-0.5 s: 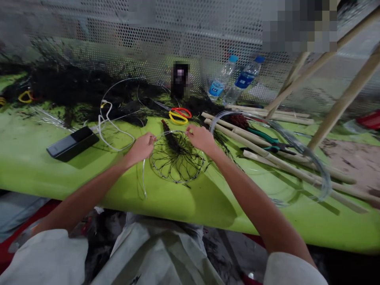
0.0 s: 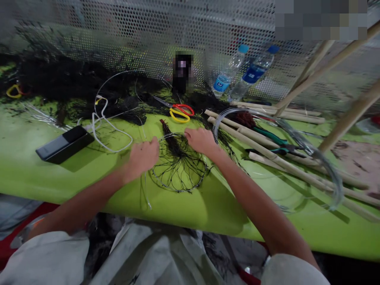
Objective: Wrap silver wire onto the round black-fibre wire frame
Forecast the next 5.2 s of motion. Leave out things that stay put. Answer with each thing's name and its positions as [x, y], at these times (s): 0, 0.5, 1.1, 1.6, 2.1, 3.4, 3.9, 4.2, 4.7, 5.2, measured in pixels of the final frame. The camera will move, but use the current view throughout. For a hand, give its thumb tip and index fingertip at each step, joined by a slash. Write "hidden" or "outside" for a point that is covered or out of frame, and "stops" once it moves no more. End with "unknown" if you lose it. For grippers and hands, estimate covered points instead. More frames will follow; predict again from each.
round black-fibre wire frame: [178, 163] [176, 177] [176, 181] [177, 185] [164, 170] [160, 175] [160, 174] [162, 171] [161, 167] [158, 170]
silver wire strand: [156, 141] [150, 153] [150, 152] [152, 151] [144, 142] [144, 144] [146, 143] [145, 141] [146, 143] [148, 143]
left hand: [157, 146]/[155, 145] [175, 140]/[173, 140] [174, 145]/[173, 146] [181, 146]/[179, 147] [166, 135]/[170, 136] [168, 138]/[169, 141] stops
right hand: [187, 134]/[188, 135] [186, 145]/[183, 143] [188, 146]/[187, 150] [186, 145]/[186, 153] [199, 150]/[193, 148] [200, 159]/[193, 154] [200, 166]/[190, 154] [204, 167]/[194, 155] [202, 172]/[195, 163] [202, 173]/[189, 170]

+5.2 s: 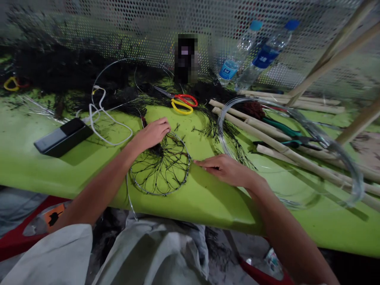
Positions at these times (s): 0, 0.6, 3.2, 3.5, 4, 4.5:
silver wire strand: [148, 136] [149, 135] [175, 107] [176, 98] [147, 63] [160, 68]
left hand: [170, 129]/[171, 133] [170, 130]/[171, 132] [67, 110]/[58, 125] [48, 98]/[34, 114] unknown
right hand: [206, 166]/[192, 164] [180, 191]/[182, 187] unknown

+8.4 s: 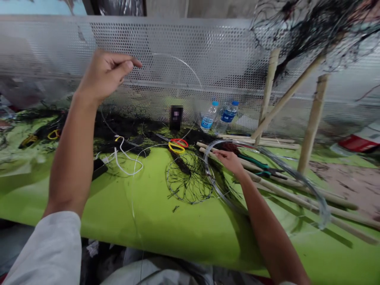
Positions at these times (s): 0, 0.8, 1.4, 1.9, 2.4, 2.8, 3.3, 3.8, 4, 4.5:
silver wire strand: hidden [167, 114] [190, 117] [177, 116] [188, 130] [188, 128] [173, 118] [172, 117] [168, 120] [162, 123]
silver wire strand: hidden [159, 135] [190, 121] [176, 119] [188, 134] [188, 132] [172, 121] [171, 121] [168, 125] [162, 127]
right hand: [213, 154]/[214, 153] [239, 132]/[225, 137] [212, 128]/[201, 130] [215, 136]/[213, 145] [205, 138]/[206, 147] [206, 139]/[205, 147] [205, 144]/[206, 153] [199, 168]/[197, 177] [203, 174]/[202, 183] [203, 186]/[204, 198]

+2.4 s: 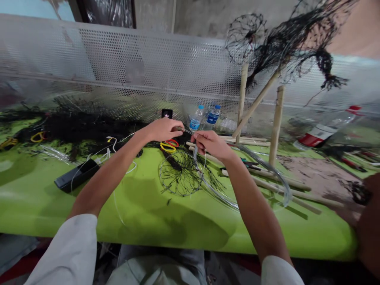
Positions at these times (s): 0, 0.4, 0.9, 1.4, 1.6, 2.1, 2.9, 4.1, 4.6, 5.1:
silver wire strand: [178, 129] [178, 128] [165, 118] [163, 118] [160, 120] [155, 122] [139, 126] [143, 136] [147, 137] [151, 136]
silver wire strand: [178, 131] [178, 129] [165, 120] [163, 119] [160, 122] [155, 123] [139, 139] [143, 141] [147, 138] [151, 137]
left hand: [178, 133]/[180, 130] [181, 130]/[182, 134] [163, 119]/[165, 118] [165, 120]/[162, 122] [161, 123]/[158, 124] [156, 118]/[153, 123] [188, 148]/[185, 150] [183, 140]/[179, 144] [186, 142]/[184, 147] [186, 141]/[185, 147]
right hand: [193, 135]/[194, 143] [194, 137]/[193, 143] [193, 140]/[194, 148] [189, 161]/[187, 169] [192, 166]/[191, 174] [192, 175]/[194, 186] [191, 148]/[193, 158] [195, 153]/[195, 124] [198, 135]/[194, 132] [192, 136]/[191, 132]

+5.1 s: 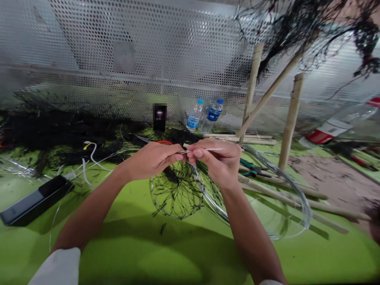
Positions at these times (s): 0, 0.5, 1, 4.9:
silver wire strand: [128, 151] [129, 153] [148, 157] [150, 176]
silver wire strand: [128, 154] [129, 156] [148, 159] [150, 176]
left hand: [183, 156]/[181, 160] [186, 159]/[184, 165] [195, 153]/[190, 162] [142, 179]/[147, 181]
right hand: [192, 151]/[190, 148] [199, 152]/[194, 149] [226, 137]/[207, 145] unknown

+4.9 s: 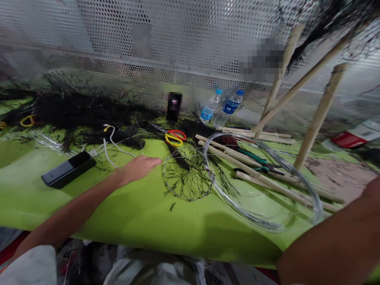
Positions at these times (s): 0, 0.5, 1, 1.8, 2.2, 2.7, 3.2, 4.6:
silver wire strand: [163, 161] [204, 128] [254, 137] [267, 148] [269, 145] [273, 150] [277, 136] [208, 34]
silver wire strand: [163, 162] [203, 130] [254, 139] [267, 150] [269, 147] [273, 151] [277, 137] [208, 37]
left hand: [156, 163]/[160, 166] [171, 144]/[171, 148] [188, 152]/[191, 153] [185, 150]/[184, 157] [186, 150]/[186, 156] [178, 144]/[186, 142] [179, 138]/[185, 143] [144, 90]/[142, 101]

